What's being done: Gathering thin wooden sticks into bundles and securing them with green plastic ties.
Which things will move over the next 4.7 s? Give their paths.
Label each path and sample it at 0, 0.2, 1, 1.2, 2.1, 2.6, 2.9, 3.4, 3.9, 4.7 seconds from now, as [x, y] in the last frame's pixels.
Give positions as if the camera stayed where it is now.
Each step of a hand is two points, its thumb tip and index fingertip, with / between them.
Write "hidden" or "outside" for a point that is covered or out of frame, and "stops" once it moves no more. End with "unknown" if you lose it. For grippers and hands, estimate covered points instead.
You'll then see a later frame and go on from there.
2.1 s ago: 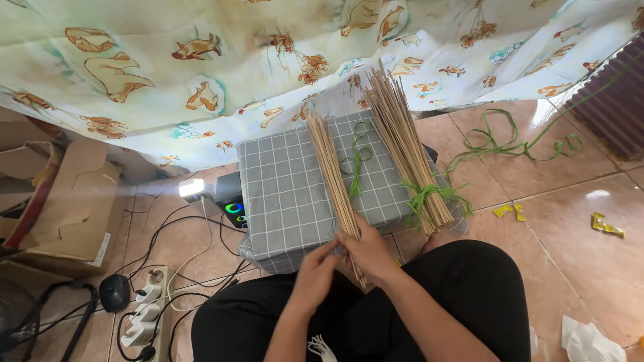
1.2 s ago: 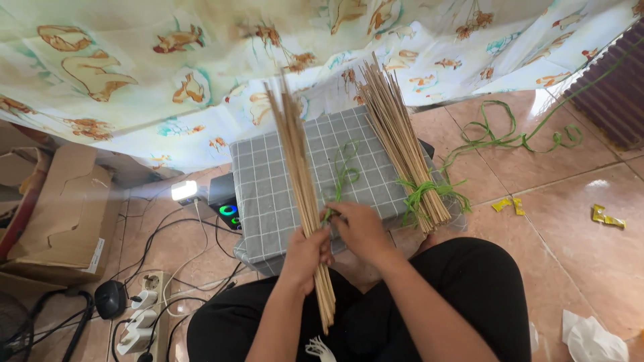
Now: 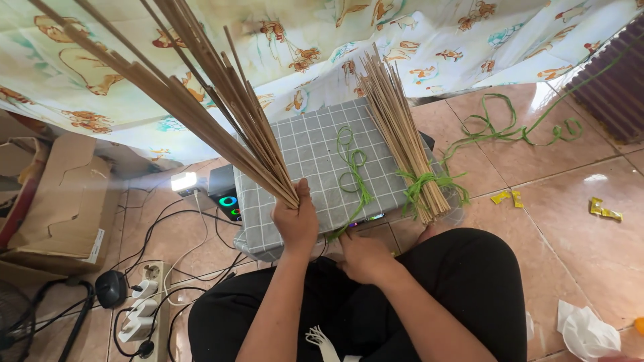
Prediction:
bundle of thin wooden sticks: [236, 136] [245, 134] [283, 133] [301, 151] [169, 143] [306, 135] [262, 144] [222, 128] [226, 128] [240, 160]
green plastic tie: [355, 181] [355, 181] [354, 174] [353, 162] [281, 198] [336, 216] [372, 202] [414, 196] [375, 203] [345, 205]
left hand: [302, 182]/[308, 190] [302, 180]/[310, 189] [315, 180]/[320, 188] [331, 197]/[336, 201] [236, 189]/[247, 191] [326, 205]/[330, 211] [293, 197]/[300, 205] [288, 179]/[293, 183] [306, 171]/[310, 186] [309, 183]/[318, 200]
right hand: [346, 262]/[343, 236] [345, 261]/[342, 234] [368, 213]/[377, 216] [363, 189]/[364, 186] [570, 183]/[570, 172] [345, 214]/[331, 195] [423, 218]/[396, 199] [430, 171]/[438, 138] [328, 225]/[318, 215] [325, 241]/[327, 243]

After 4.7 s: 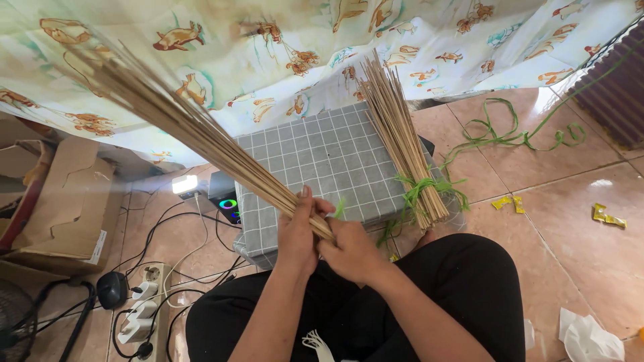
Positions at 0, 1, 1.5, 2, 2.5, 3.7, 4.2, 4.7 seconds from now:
bundle of thin wooden sticks: [236, 163] [322, 216] [214, 275] [203, 298] [183, 264] [175, 291] [172, 288] [186, 299]
green plastic tie: [340, 209] [377, 207] [357, 201] [355, 210] [314, 231] [332, 238] [331, 265] [351, 278]
left hand: [306, 186]/[315, 203] [344, 237]/[327, 224] [327, 261]/[316, 263] [362, 294]/[333, 310] [300, 232]/[289, 234] [302, 240]/[296, 245] [301, 256]/[295, 259] [317, 281]/[307, 279]
right hand: [322, 244]/[324, 246] [423, 192]/[339, 199] [364, 224]/[341, 213] [437, 210]/[373, 142] [362, 307]/[342, 278] [369, 327]/[370, 321] [370, 319]/[375, 310] [374, 290]/[357, 284]

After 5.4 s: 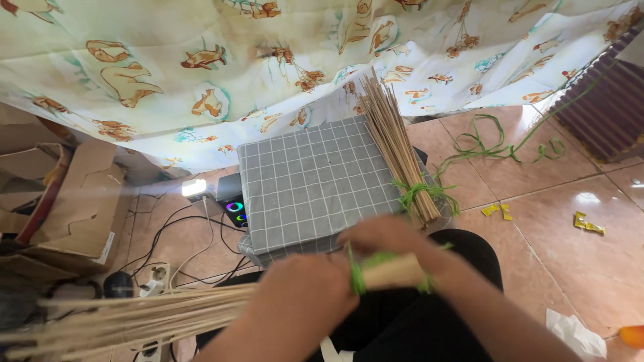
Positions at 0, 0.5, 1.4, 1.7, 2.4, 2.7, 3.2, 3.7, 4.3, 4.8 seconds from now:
bundle of thin wooden sticks: [226, 305] [222, 322] [200, 314] [359, 268] [326, 280] [328, 275] [329, 280] [342, 283] [335, 289] [333, 284]
green plastic tie: [357, 274] [364, 285] [330, 262] [337, 278] [339, 215] [351, 206] [338, 199] [338, 202] [336, 215] [354, 238]
left hand: [349, 287]/[330, 279] [342, 287]/[336, 278] [309, 271]/[302, 265] [348, 291]/[331, 324] [326, 210]/[346, 204] [338, 209]/[344, 199] [341, 202]/[330, 172] [344, 203]/[350, 209] [344, 208]/[346, 206] [332, 209]/[352, 198]
right hand: [359, 283]/[342, 243] [353, 252]/[347, 252] [359, 308]/[366, 299] [370, 258]/[366, 259] [348, 233]/[340, 228] [359, 224]/[349, 228] [345, 231]/[338, 225] [355, 205]/[346, 209] [346, 214]/[333, 214] [343, 214]/[336, 207]

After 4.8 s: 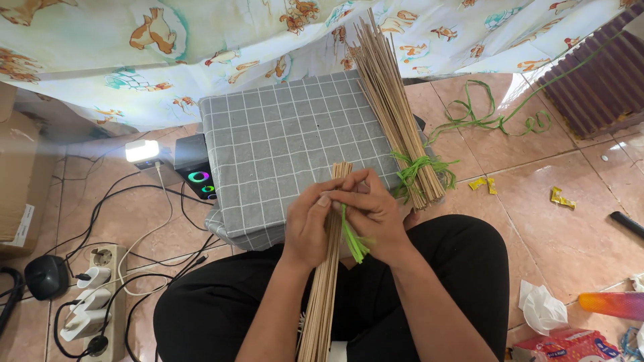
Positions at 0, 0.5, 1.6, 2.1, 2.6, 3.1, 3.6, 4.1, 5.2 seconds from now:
bundle of thin wooden sticks: [324, 287] [326, 285] [324, 284] [314, 283] [326, 276] [378, 90] [370, 126] [373, 123] [383, 131]
green plastic tie: [349, 231] [355, 190] [333, 189] [322, 205] [339, 191] [449, 191] [397, 160] [390, 167] [392, 180]
left hand: [324, 197]/[346, 182] [340, 207]/[343, 198] [327, 200]/[333, 206] [298, 185]/[303, 200] [291, 187]/[302, 179] [232, 204]/[231, 200] [232, 206]/[230, 202] [245, 210]/[241, 205] [294, 288]/[373, 228]
right hand: [335, 201]/[328, 193] [338, 182]/[336, 181] [337, 207]/[335, 198] [354, 207]/[373, 228] [335, 206]/[330, 207] [440, 197]/[452, 174] [384, 193]/[380, 164] [390, 184]/[376, 166] [353, 267]/[345, 210]

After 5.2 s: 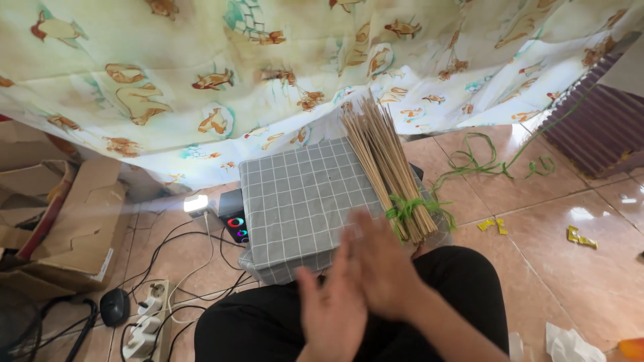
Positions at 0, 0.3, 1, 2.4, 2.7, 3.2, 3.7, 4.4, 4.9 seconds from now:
bundle of thin wooden sticks: [401, 166] [401, 166] [401, 166] [404, 154] [396, 160] [265, 179] [265, 175] [264, 146] [257, 155]
green plastic tie: [429, 205] [429, 205] [429, 205] [424, 190] [431, 221] [337, 241] [332, 246] [331, 222] [330, 227]
left hand: [304, 271]/[360, 232] [352, 246]/[342, 202] [277, 275]/[273, 265] [315, 197]/[283, 187] [321, 202]/[303, 189] [303, 187]/[297, 173] [296, 184]/[298, 172] [311, 177]/[310, 178] [301, 176]/[305, 181]
right hand: [352, 269]/[346, 226] [382, 241]/[350, 207] [408, 262]/[410, 249] [420, 194]/[429, 173] [428, 226]/[435, 203] [352, 251]/[339, 220] [349, 237]/[343, 227] [337, 244]/[333, 239] [345, 235]/[341, 227]

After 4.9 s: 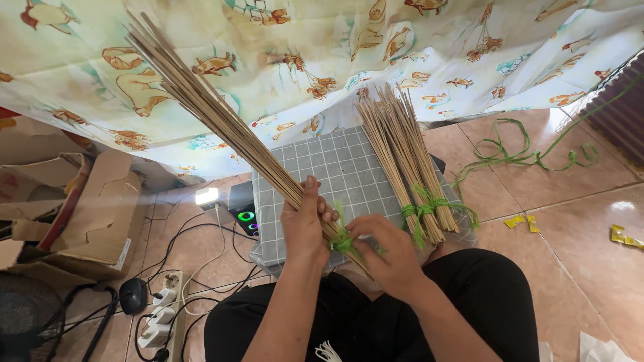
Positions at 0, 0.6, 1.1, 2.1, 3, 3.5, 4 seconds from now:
bundle of thin wooden sticks: [262, 161] [233, 177] [240, 166] [252, 174] [326, 201] [324, 191] [330, 200]
green plastic tie: [341, 237] [358, 240] [353, 246] [380, 190] stops
left hand: [309, 182]/[315, 186] [286, 184]/[283, 185] [302, 184]/[314, 193] [287, 191]/[304, 199] [331, 222]/[325, 207] [351, 219]/[329, 203] [329, 229]/[318, 215]
right hand: [358, 246]/[353, 237] [444, 216]/[404, 187] [342, 243]/[330, 227] [331, 245]/[340, 219] [352, 231]/[331, 239] [376, 227]/[336, 242] [361, 248]/[346, 256]

